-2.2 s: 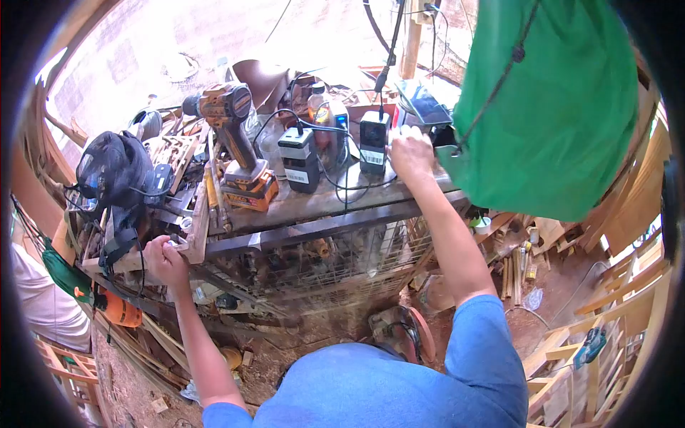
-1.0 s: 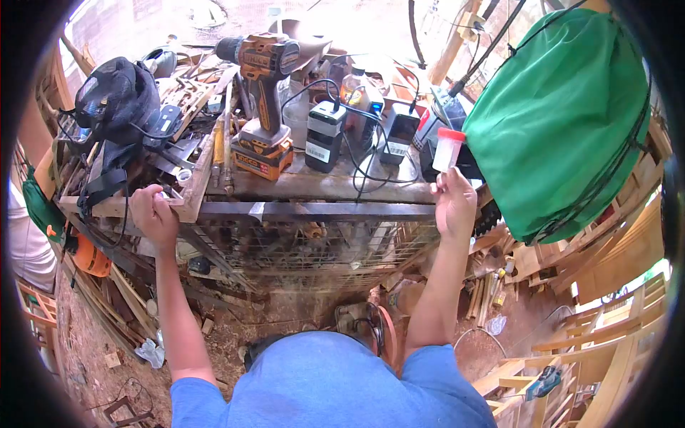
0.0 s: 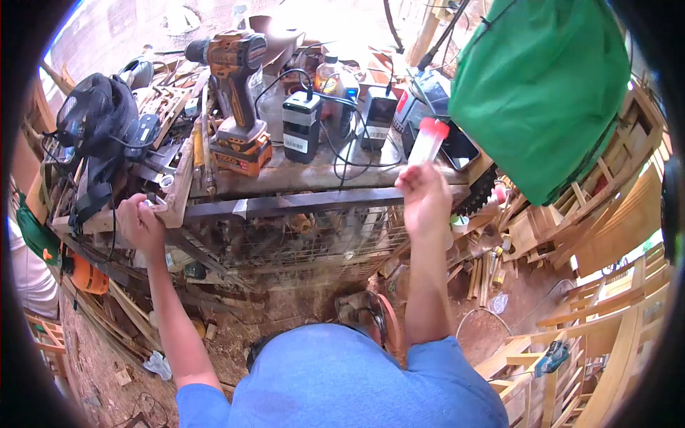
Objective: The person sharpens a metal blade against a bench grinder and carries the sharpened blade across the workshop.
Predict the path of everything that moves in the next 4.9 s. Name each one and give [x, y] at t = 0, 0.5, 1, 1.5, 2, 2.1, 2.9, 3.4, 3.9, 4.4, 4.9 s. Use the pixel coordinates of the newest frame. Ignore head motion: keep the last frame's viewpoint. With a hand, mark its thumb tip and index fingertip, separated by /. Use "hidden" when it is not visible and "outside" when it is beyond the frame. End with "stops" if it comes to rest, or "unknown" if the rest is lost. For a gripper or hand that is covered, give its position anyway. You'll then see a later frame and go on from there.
small clear plastic container with red lid: [428, 143] [454, 156] [453, 159] [442, 152] hidden hidden hidden hidden hidden hidden hidden
left hand: [141, 203]/[143, 198] [141, 204]/[143, 199] [140, 203]/[143, 198] [135, 215]/[133, 210] [240, 391]/[240, 391] [229, 402]/[231, 404] outside unknown
right hand: [429, 163]/[419, 161] [447, 162]/[457, 168] [443, 168]/[457, 173] [441, 159]/[450, 165] [210, 318]/[211, 321] [181, 372]/[177, 368] [119, 401]/[119, 399] [103, 406]/[103, 404] [82, 388]/[84, 387] [79, 386]/[81, 385] [67, 367]/[68, 365]

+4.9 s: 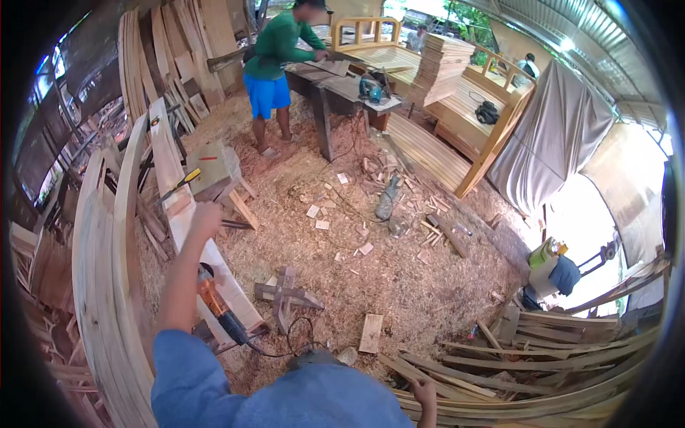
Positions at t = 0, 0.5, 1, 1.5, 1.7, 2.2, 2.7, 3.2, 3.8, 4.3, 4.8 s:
flat dark slotted metal blade: [232, 225] [436, 333] [492, 250] [516, 218] [528, 225] [541, 246] [544, 249] [546, 224] [556, 200] [576, 205] [579, 219]
left hand: [219, 223]/[217, 223] [438, 329]/[440, 325] [493, 234]/[494, 234] [510, 209]/[510, 210] [521, 216]/[521, 217] [537, 238]/[538, 238] [542, 240]/[541, 241] [547, 215]/[547, 214] [558, 192]/[559, 192] [579, 199]/[579, 199] [584, 216]/[581, 216]
right hand: [413, 381]/[411, 385] [432, 339]/[432, 331] [491, 263]/[486, 267] [517, 229]/[513, 231] [530, 234]/[526, 238] [539, 254]/[534, 255] [546, 257]/[541, 261] [547, 232]/[543, 232] [558, 204]/[554, 208] [578, 208]/[575, 209] [580, 220]/[579, 222]

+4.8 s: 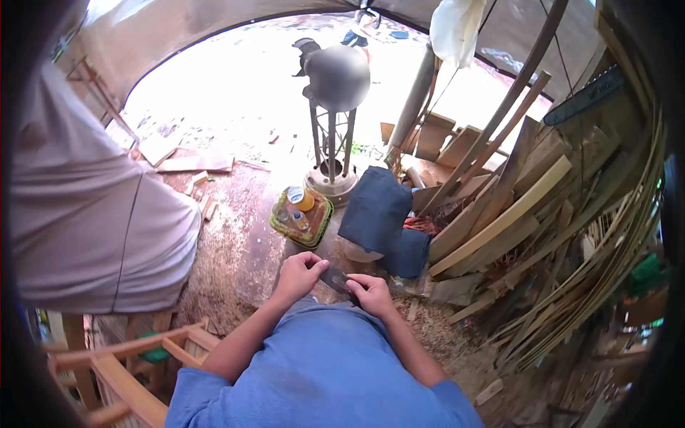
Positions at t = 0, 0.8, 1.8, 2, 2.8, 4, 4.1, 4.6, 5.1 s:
flat dark slotted metal blade: [337, 280] [258, 168] [348, 113] [347, 109] stops
left hand: [326, 262]/[322, 267] [257, 154]/[260, 143] [347, 111]/[347, 111] [345, 105]/[341, 102] [345, 100]/[327, 90] [351, 106]/[339, 106] [350, 105]/[343, 107] stops
right hand: [348, 282]/[344, 277] [259, 175]/[264, 165] [345, 118]/[353, 109] [340, 112]/[353, 105] [336, 111]/[352, 106] [347, 114]/[357, 109] stops

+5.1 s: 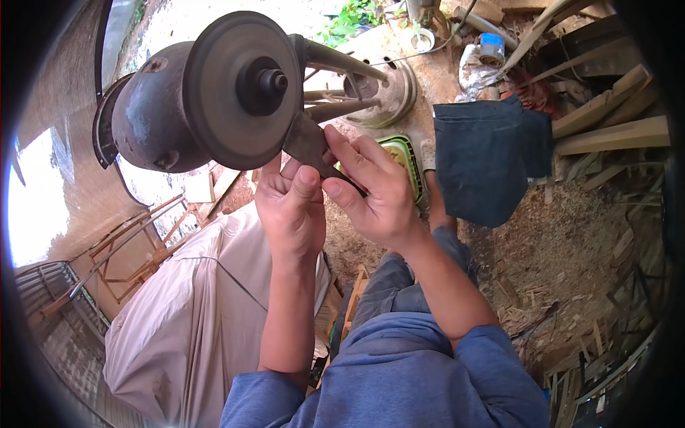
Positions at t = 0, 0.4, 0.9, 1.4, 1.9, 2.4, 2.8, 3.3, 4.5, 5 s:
flat dark slotted metal blade: [315, 150] [317, 145] [318, 139] [321, 132] [323, 131] [319, 135] [316, 139] [313, 144] [320, 131] [322, 128]
left hand: [303, 168]/[307, 134] [306, 164]/[304, 126] [313, 157]/[299, 122] [315, 151]/[296, 126] [315, 148]/[298, 125] [313, 154]/[302, 122] [309, 157]/[304, 125] [304, 164]/[306, 136] [317, 145]/[298, 123] [317, 141]/[295, 120]
right hand: [325, 185]/[331, 125] [325, 182]/[331, 122] [328, 177]/[335, 119] [329, 170]/[338, 117] [330, 167]/[338, 116] [328, 173]/[337, 117] [327, 178]/[334, 119] [326, 183]/[332, 122] [329, 170]/[338, 114] [332, 165]/[340, 112]

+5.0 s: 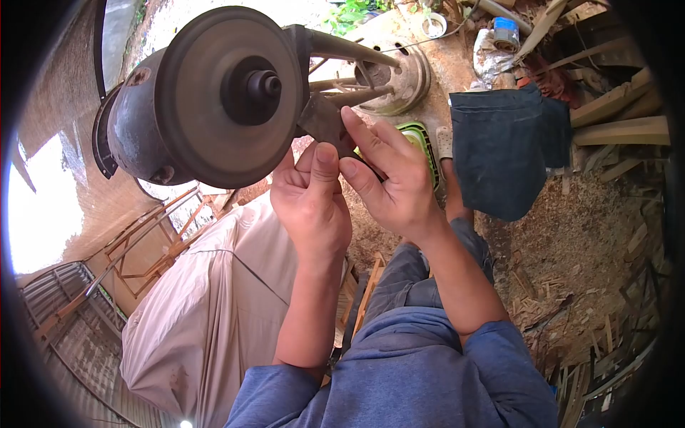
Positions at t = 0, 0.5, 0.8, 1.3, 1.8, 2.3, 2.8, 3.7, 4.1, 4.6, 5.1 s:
flat dark slotted metal blade: [330, 126] [327, 129] [321, 136] [318, 146] [323, 132] [326, 125] [329, 124] [325, 131] stops
left hand: [324, 141]/[300, 117] [318, 148]/[306, 120] [312, 159]/[313, 127] [318, 171]/[300, 126] [313, 156]/[311, 123] [321, 142]/[300, 115] [326, 136]/[296, 111] [313, 154]/[318, 120] [319, 150]/[296, 118] [321, 158]/[301, 120] [324, 142]/[299, 115]
right hand: [341, 166]/[349, 109] [340, 171]/[347, 108] [336, 179]/[344, 112] [336, 185]/[340, 118] [339, 174]/[344, 109] [342, 166]/[347, 104] [345, 159]/[349, 102] [340, 169]/[346, 108] [340, 175]/[343, 111] [342, 175]/[343, 111] [344, 171]/[345, 107]

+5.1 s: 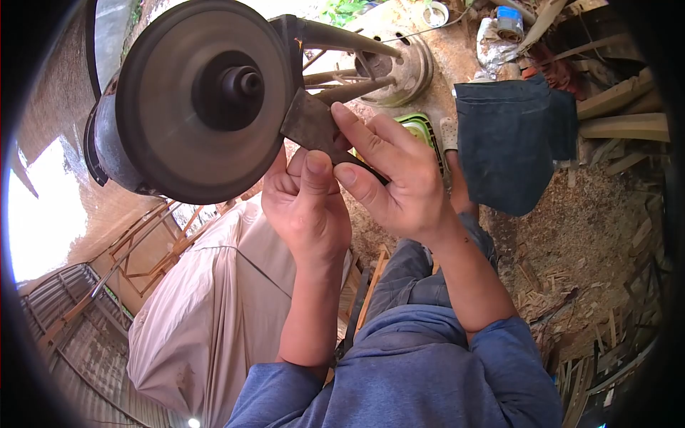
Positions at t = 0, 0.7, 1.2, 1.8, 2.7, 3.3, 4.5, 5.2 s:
flat dark slotted metal blade: [318, 131] [316, 140] [312, 142] [317, 135] [322, 127] [323, 122] [313, 146] [316, 139]
left hand: [319, 143]/[292, 112] [317, 167]/[294, 123] [310, 173]/[298, 124] [318, 155]/[290, 115] [320, 145]/[288, 114] [323, 139]/[289, 110] [314, 174]/[294, 122] [306, 164]/[311, 128]
right hand: [341, 173]/[341, 103] [338, 183]/[341, 109] [336, 187]/[338, 112] [339, 178]/[341, 106] [341, 169]/[344, 102] [340, 166]/[345, 97] [337, 187]/[335, 119] [338, 183]/[339, 111]

